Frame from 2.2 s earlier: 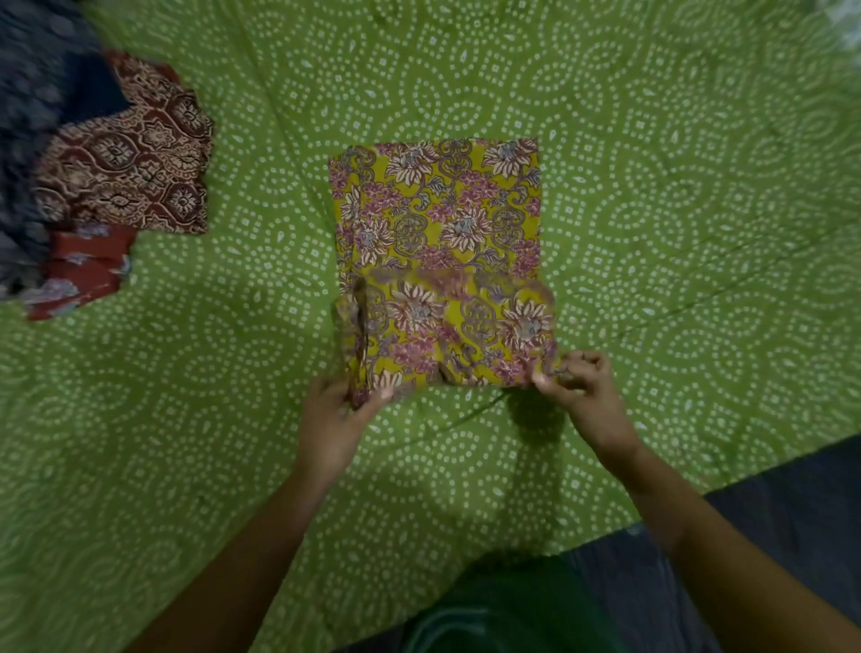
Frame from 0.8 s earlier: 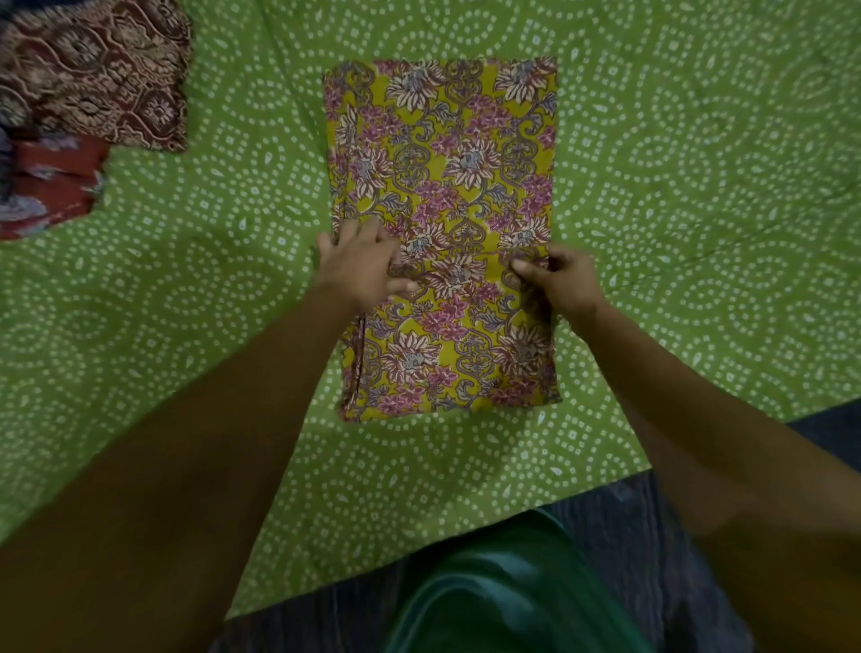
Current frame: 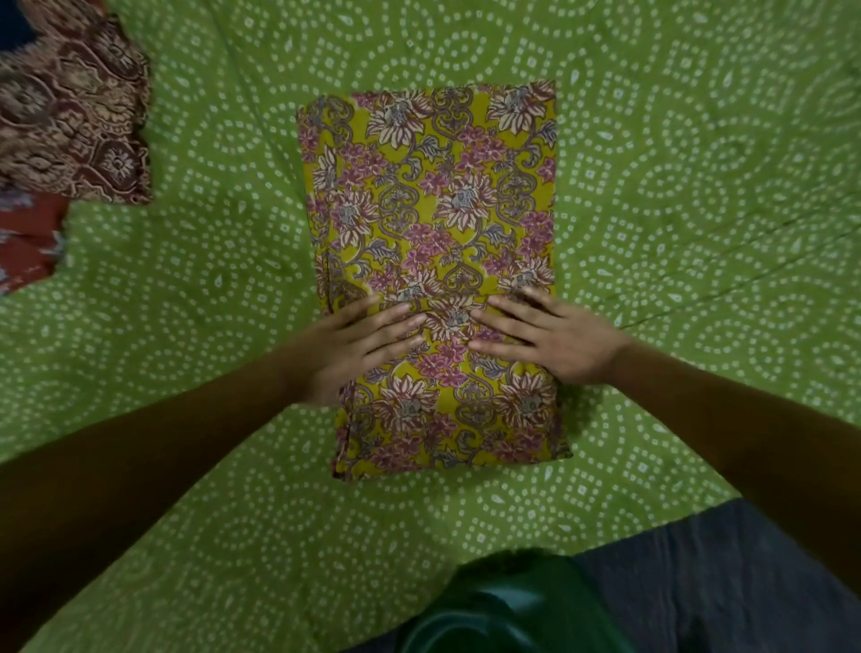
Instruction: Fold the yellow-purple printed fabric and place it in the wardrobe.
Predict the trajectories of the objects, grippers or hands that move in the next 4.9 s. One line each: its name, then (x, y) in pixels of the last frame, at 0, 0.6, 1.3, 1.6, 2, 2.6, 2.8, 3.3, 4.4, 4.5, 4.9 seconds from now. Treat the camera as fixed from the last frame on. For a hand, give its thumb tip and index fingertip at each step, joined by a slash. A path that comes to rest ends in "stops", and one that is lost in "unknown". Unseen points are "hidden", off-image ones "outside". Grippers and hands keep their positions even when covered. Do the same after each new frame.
yellow-purple floral fabric: (437, 276) (434, 194) (433, 189) (436, 189) (442, 187) outside hidden hidden hidden hidden hidden
left hand: (362, 368)/(415, 330) (357, 180)/(365, 195) (415, 122)/(357, 75) (366, 174)/(305, 187) (352, 132)/(330, 160) unknown
right hand: (539, 342)/(478, 333) (507, 185)/(491, 215) (471, 119)/(502, 65) (515, 178)/(564, 169) (535, 124)/(537, 136) unknown

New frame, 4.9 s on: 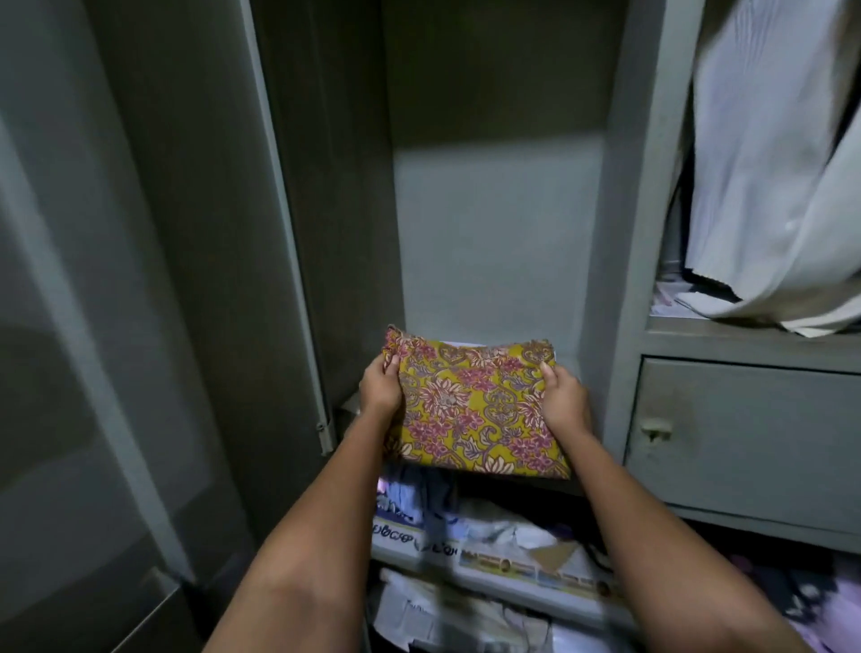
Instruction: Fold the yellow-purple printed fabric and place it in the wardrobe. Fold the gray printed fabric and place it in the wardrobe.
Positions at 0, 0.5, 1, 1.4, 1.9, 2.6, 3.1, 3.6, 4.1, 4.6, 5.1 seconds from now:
yellow-purple floral fabric: (475, 407) (472, 382) (471, 384) (474, 385) (474, 385) (474, 385) hidden hidden hidden hidden hidden
left hand: (395, 353)/(399, 353) (473, 339)/(471, 328) (470, 355)/(442, 336) (441, 279)/(431, 288) (405, 354)/(426, 376) (747, 507)/(756, 513) unknown
right hand: (549, 358)/(543, 382) (506, 347)/(511, 332) (502, 360)/(531, 351) (518, 308)/(553, 316) (529, 405)/(554, 410) unknown

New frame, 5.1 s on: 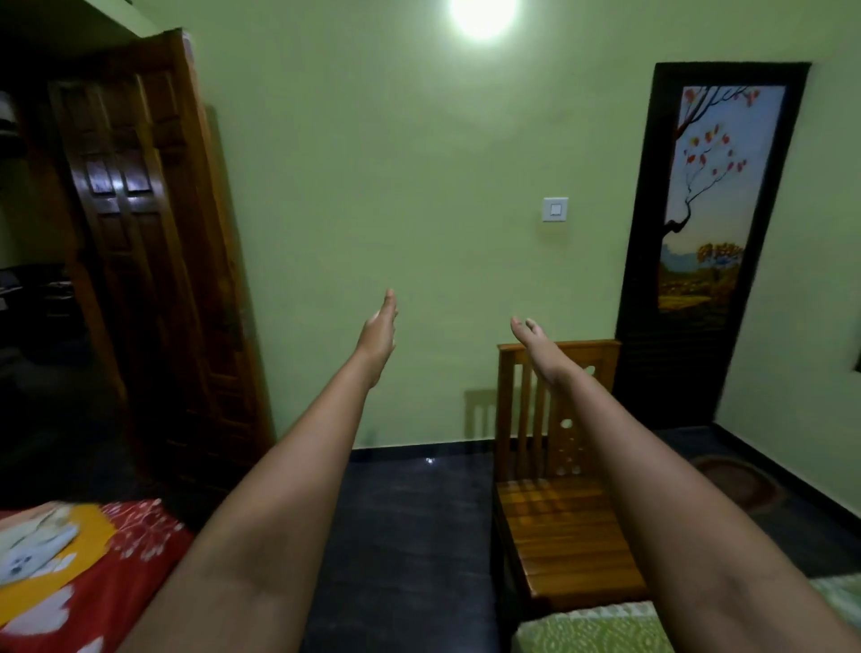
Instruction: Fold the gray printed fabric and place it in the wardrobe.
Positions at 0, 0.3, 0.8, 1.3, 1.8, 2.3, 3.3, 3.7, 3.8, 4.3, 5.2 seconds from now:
left hand: (393, 293)/(395, 305) (519, 282)/(521, 295) (733, 279)/(753, 303) outside outside outside outside outside outside outside outside
right hand: (510, 315)/(526, 319) (627, 311)/(650, 322) outside outside outside outside outside outside outside outside outside

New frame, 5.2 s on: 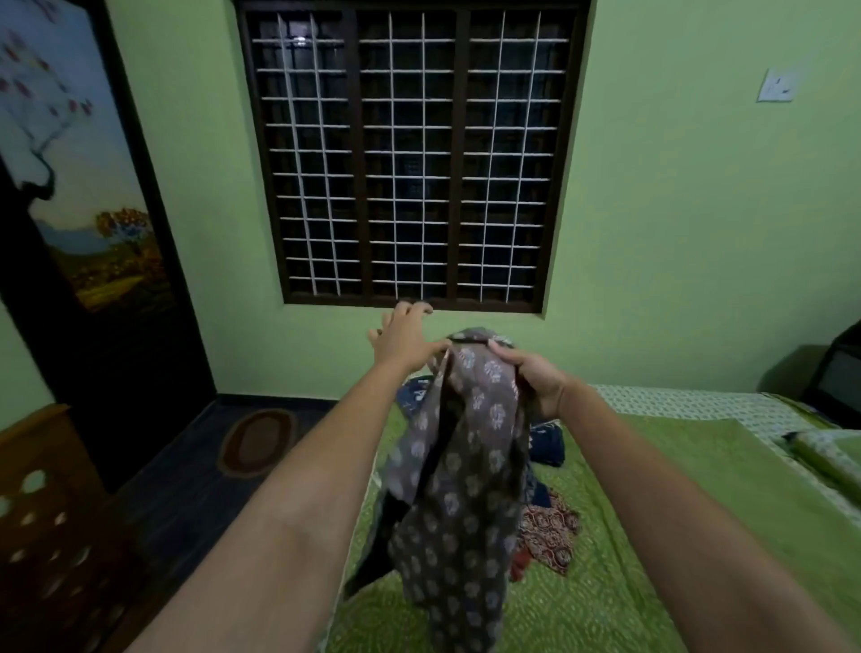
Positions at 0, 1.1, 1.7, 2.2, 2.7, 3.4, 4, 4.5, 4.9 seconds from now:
gray printed fabric: (457, 478) (476, 485) (493, 462) (475, 509) (483, 529) (493, 476) (526, 343) (550, 384) (545, 401)
left hand: (443, 338)/(430, 315) (386, 344)/(386, 363) (361, 349)/(362, 371) (402, 415)/(387, 425) (386, 429)/(385, 429) (388, 359)/(377, 358) (352, 218)/(358, 219) (575, 224)/(576, 213) (562, 233)/(560, 233)
right hand: (482, 350)/(471, 374) (587, 363)/(584, 372) (579, 351)/(575, 366) (581, 431)/(583, 428) (598, 440)/(602, 444) (606, 373)/(623, 385) (744, 245)/(734, 245) (568, 219)/(568, 218) (567, 229)/(572, 230)

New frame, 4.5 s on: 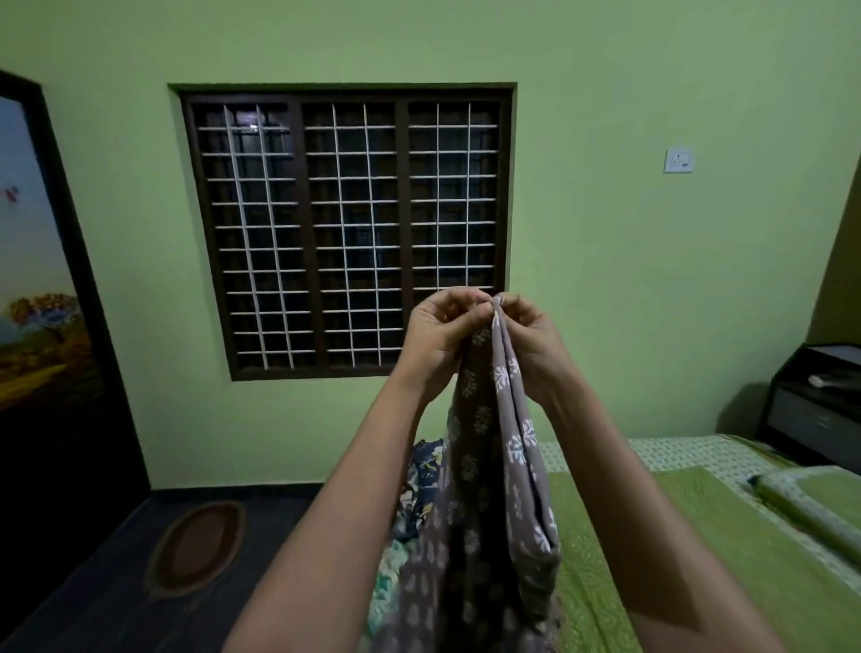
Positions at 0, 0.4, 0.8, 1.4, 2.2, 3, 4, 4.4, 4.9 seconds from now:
gray printed fabric: (487, 498) (488, 513) (449, 500) (527, 545) outside (811, 540) outside outside outside
left hand: (496, 315)/(495, 304) (487, 321)/(486, 320) (457, 315)/(449, 324) (487, 412)/(477, 411) outside (737, 457)/(739, 460) outside outside (714, 650)/(686, 620)
right hand: (488, 310)/(488, 308) (492, 316)/(498, 316) (453, 425)/(478, 405) (644, 422)/(658, 414) outside outside outside outside outside/(784, 650)

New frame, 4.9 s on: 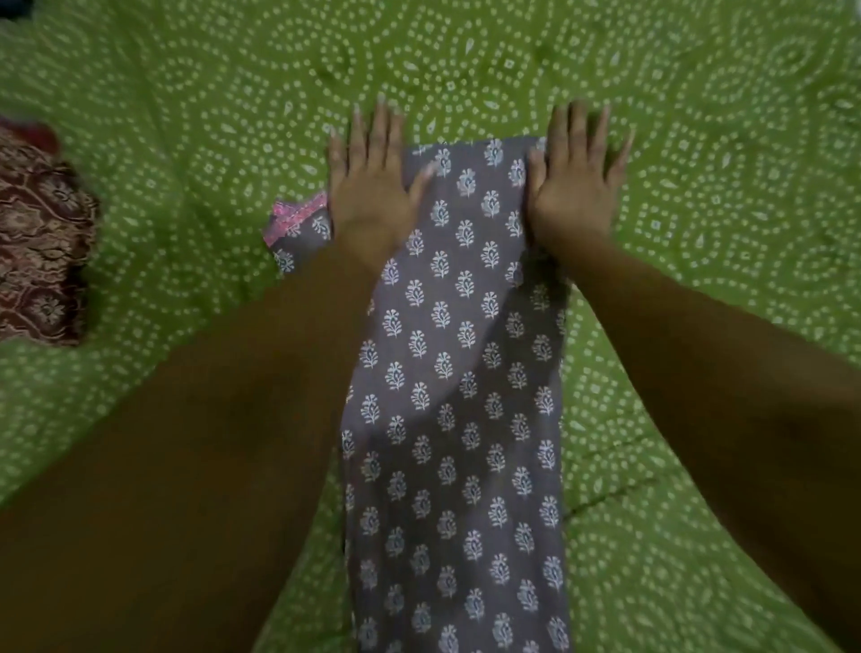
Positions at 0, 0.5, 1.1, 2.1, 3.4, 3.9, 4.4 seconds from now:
gray printed fabric: (451, 397) (447, 390) (455, 413) (415, 442) (381, 466) (389, 464) (345, 501)
left hand: (425, 159)/(385, 107) (454, 645)/(462, 572) (334, 282)/(354, 307) (83, 452)/(63, 453) (62, 465)/(44, 467) (121, 497)/(92, 468) (99, 601)/(96, 563)
right hand: (541, 148)/(574, 108) (487, 562)/(493, 503) (478, 405)/(491, 429) (166, 500)/(179, 416) (240, 322)/(239, 319) (227, 323)/(242, 314) (44, 599)/(54, 557)

